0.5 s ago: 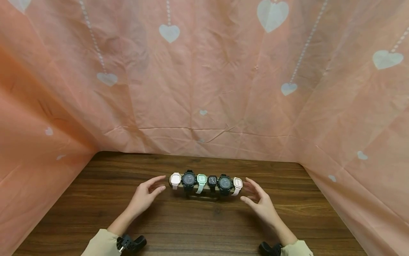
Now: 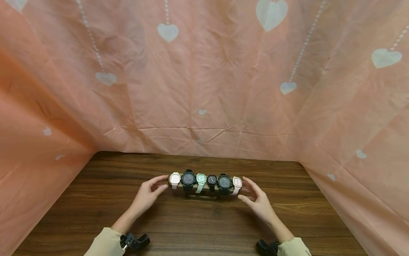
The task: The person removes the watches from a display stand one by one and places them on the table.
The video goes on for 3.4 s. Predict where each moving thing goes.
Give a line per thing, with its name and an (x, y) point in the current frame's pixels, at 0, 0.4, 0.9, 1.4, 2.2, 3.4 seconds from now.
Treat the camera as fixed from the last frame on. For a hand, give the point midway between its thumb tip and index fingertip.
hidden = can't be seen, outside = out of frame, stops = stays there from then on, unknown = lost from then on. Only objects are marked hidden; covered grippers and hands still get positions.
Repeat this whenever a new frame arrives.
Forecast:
right hand: (245, 187) (241, 186) (240, 185) stops

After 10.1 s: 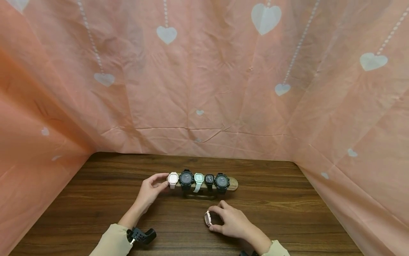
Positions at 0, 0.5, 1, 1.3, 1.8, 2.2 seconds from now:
right hand: (212, 220) (212, 221) (216, 216) (219, 213) (224, 208) (230, 199)

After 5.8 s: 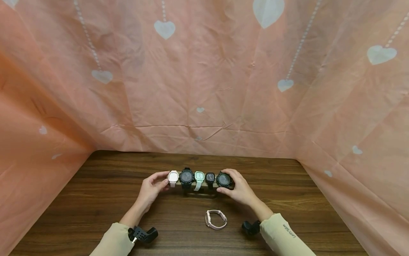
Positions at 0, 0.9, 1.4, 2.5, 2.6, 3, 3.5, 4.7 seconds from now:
large round black watch: (224, 181) (228, 181) (232, 180) (236, 181) (237, 181) (241, 183) (244, 185) (250, 193)
right hand: (223, 181) (226, 181) (230, 181) (235, 182) (236, 182) (240, 183) (243, 185) (249, 193)

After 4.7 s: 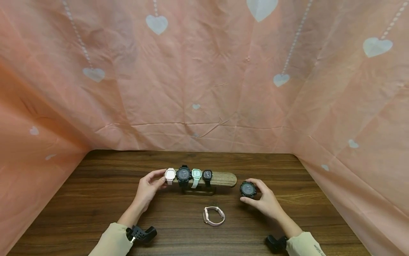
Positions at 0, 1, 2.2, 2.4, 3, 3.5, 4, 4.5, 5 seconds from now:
large round black watch: (248, 190) (249, 200) (244, 212) (244, 214) stops
right hand: (247, 190) (247, 200) (241, 212) (241, 214) (240, 216) (240, 214) (241, 211) (241, 200) (239, 192)

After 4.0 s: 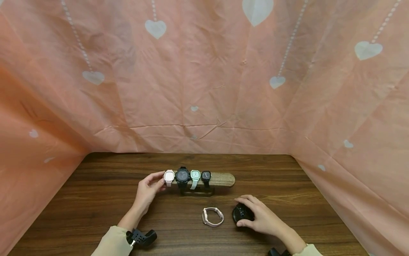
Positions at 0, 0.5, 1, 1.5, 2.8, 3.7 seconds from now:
right hand: (239, 211) (240, 200) (238, 192) (235, 186) (217, 177) (207, 178)

